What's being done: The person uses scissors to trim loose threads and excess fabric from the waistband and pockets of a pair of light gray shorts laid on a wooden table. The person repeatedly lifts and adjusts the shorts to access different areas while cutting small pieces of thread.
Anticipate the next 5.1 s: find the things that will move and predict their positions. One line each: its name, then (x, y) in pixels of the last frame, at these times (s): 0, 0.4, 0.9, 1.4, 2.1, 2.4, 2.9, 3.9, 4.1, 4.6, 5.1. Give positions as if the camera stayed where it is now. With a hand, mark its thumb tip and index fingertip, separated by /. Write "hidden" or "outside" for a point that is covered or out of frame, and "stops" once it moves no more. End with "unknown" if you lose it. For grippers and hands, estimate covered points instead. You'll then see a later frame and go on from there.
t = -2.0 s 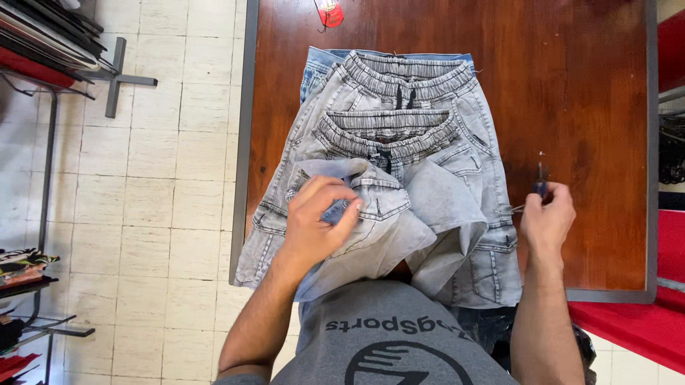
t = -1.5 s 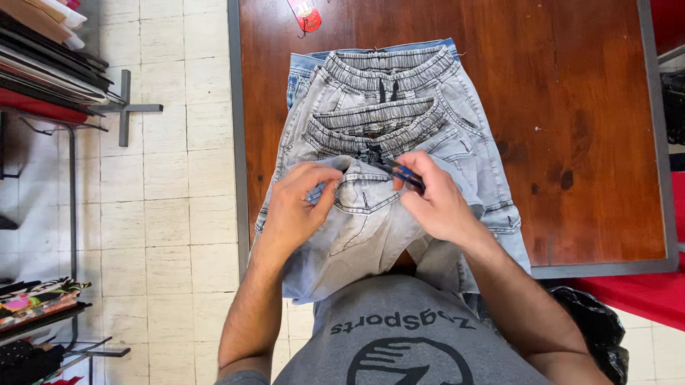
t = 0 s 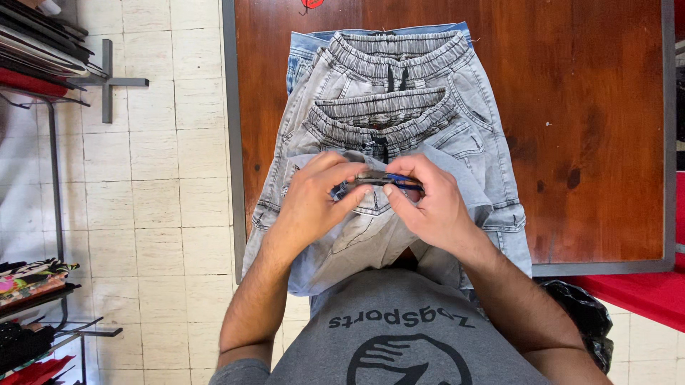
light gray denim cargo shorts: (377, 199) (378, 190) (375, 192) (373, 191) (378, 184) (378, 184) (386, 183) (381, 195) stops
blue-handled thread snips: (390, 181) (404, 178) (387, 179) (386, 179) (395, 174) (461, 167) (435, 178) (435, 224) (422, 224) (419, 238) (411, 226)
left hand: (366, 187)/(366, 171) (358, 173)/(361, 170) (358, 170)/(357, 168) (354, 168)/(353, 167) (322, 158)/(320, 159) (164, 158)/(132, 151) (384, 204)/(353, 172) (355, 197)/(337, 197) (351, 195)/(329, 208) (373, 214)/(368, 202) (371, 220)/(355, 198)
right hand: (390, 186)/(389, 169) (399, 187)/(403, 163) (381, 188)/(380, 170) (380, 184)/(379, 174) (387, 182)/(391, 167) (432, 166)/(458, 174) (389, 192)/(425, 194) (387, 210)/(424, 236) (374, 216)/(417, 238) (374, 229)/(418, 247) (370, 231)/(407, 235)

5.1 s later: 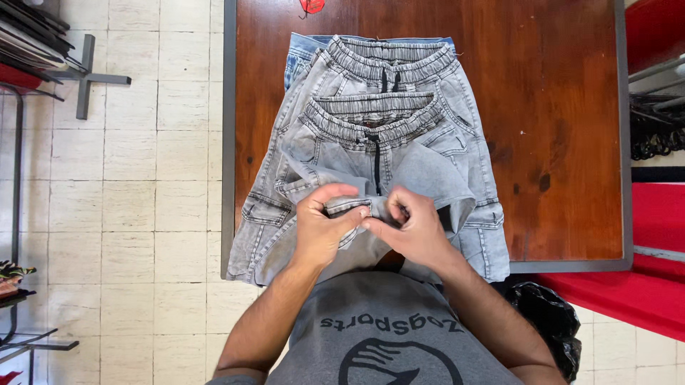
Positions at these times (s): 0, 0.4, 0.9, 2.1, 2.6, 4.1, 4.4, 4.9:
blue-handled thread snips: (404, 213) (392, 219) (387, 214) (453, 182) (397, 220) (400, 231) (399, 234) (380, 240)
left hand: (365, 209)/(350, 188) (371, 219)/(353, 192) (375, 224)/(357, 196) (364, 228)/(348, 205) (362, 222)/(353, 198) (371, 234)/(351, 220) (372, 236)/(350, 224) (342, 239)/(361, 173)
right hand: (364, 218)/(400, 221) (384, 223)/(393, 211) (382, 217)/(400, 221) (426, 197)/(426, 194) (392, 225)/(378, 212) (392, 234)/(397, 226) (392, 234)/(398, 228) (342, 266)/(374, 219)

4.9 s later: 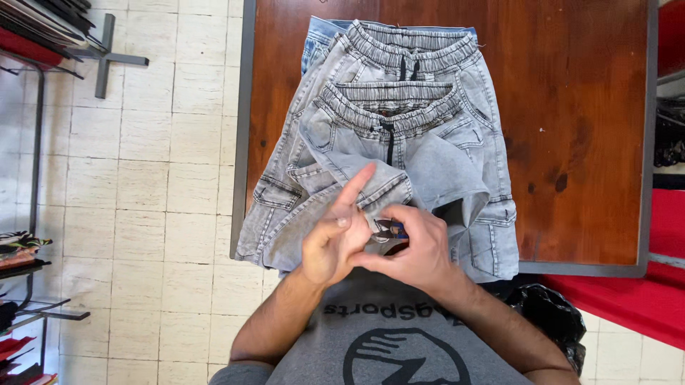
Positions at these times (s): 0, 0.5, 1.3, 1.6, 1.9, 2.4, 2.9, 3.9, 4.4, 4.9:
light gray denim cargo shorts: (390, 173) (400, 184) (394, 192) (398, 203) (389, 196) (387, 197) (391, 185) (413, 183) (416, 172) (416, 174)
blue-handled thread snips: (390, 230) (429, 207) (426, 223) (413, 228) (427, 216) (449, 188) (452, 190) (460, 172) (445, 211) (462, 199)
left hand: (352, 224)/(375, 163) (380, 221)/(392, 209) (377, 227)/(388, 216) (378, 223)/(380, 228) (351, 143)/(358, 156) (428, 193)/(445, 167) (425, 168)/(409, 179) (424, 216)/(414, 206) (421, 220)/(405, 212) (418, 227)/(402, 220)
right hand: (351, 253)/(384, 209) (404, 220)/(400, 211) (389, 231)/(397, 217) (371, 233)/(380, 218) (392, 220)/(398, 207) (432, 192)/(428, 183) (420, 195)/(438, 180) (429, 167)/(442, 171) (412, 211)/(421, 196) (433, 196)/(429, 194)

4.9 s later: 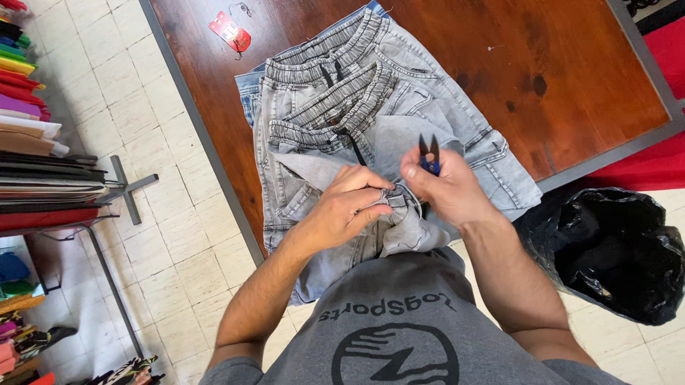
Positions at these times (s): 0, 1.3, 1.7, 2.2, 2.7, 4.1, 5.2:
light gray denim cargo shorts: (368, 163) (368, 169) (368, 168) (369, 166) (376, 181) (355, 179) (351, 180)
blue-handled thread snips: (429, 158) (407, 201) (413, 196) (423, 188) (494, 177) (425, 278) (466, 175)
left hand: (393, 209)/(380, 209) (391, 217)/(392, 214) (388, 212)/(393, 207) (393, 214)/(396, 209) (387, 253)/(372, 239) (361, 201)/(363, 201) (429, 191)/(419, 164)
right hand: (401, 170)/(399, 169) (404, 199)/(403, 193) (408, 204)/(409, 188) (416, 192)/(411, 184) (505, 167)/(488, 173) (414, 288)/(440, 280) (435, 176)/(469, 170)

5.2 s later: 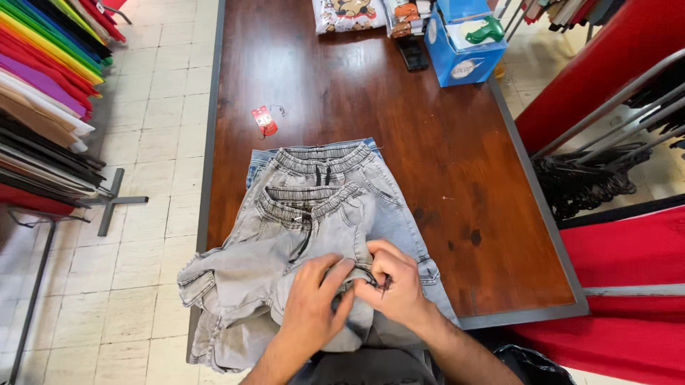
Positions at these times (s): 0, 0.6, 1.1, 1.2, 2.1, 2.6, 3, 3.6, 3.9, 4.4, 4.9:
light gray denim cargo shorts: (298, 257) (307, 240) (314, 236) (323, 268) (317, 268) (319, 271) (321, 275) (312, 286) stops
blue-handled thread snips: (385, 284) (398, 251) (411, 244) (414, 239) (373, 280) (406, 275) (391, 283) (396, 253) (383, 253) (369, 260) (365, 264)
left hand: (354, 286)/(351, 262) (347, 258)/(344, 263) (339, 240)/(339, 252) (339, 244)/(341, 242) (343, 234)/(349, 224) (349, 241)/(355, 230) (355, 249)/(356, 241) stops
right hand: (364, 278)/(387, 280) (365, 251)/(393, 261) (375, 252)/(402, 257) (377, 244)/(406, 252) (345, 249)/(373, 271) (362, 255)/(396, 274) (351, 261)/(386, 278) (383, 259)/(387, 238) (378, 257)/(374, 236) (366, 269)/(365, 252) (358, 275)/(365, 255)

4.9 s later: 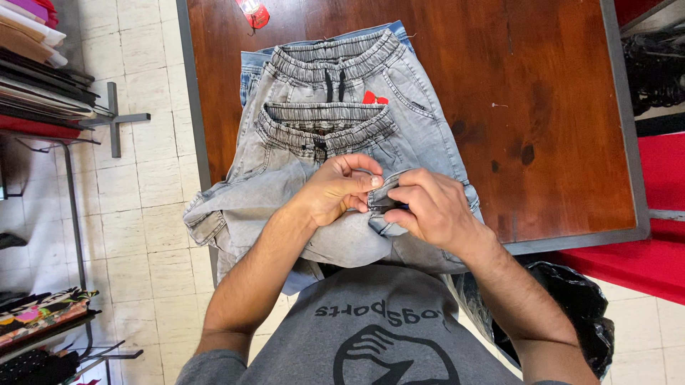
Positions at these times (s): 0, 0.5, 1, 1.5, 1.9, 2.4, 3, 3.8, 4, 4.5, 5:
light gray denim cargo shorts: (327, 225) (323, 214) (325, 220) (323, 220) (324, 220) (323, 218) (318, 181) (320, 194) (321, 194) (324, 183) (320, 183)
blue-handled thread snips: (392, 204) (412, 196) (409, 215) (401, 203) (402, 203) (474, 192) (404, 196) (447, 230) (459, 246) (461, 214) (432, 195)
left hand: (379, 182)/(379, 172) (381, 194)/(385, 188) (402, 194)/(393, 203) (402, 195)/(389, 204) (403, 194)/(391, 204) (374, 187)/(368, 197) (361, 238)/(349, 208) (361, 220)/(359, 232) (356, 228)/(356, 241) (360, 210)/(346, 206) (354, 215)/(354, 191)
right hand: (384, 218)/(391, 192) (406, 207)/(407, 184) (404, 223)/(412, 209) (392, 222)/(405, 209) (398, 216)/(407, 207) (441, 206)/(462, 164) (374, 192)/(371, 191) (405, 222)/(407, 215) (412, 236)/(411, 233) (433, 209)/(433, 205) (398, 193)/(399, 197)

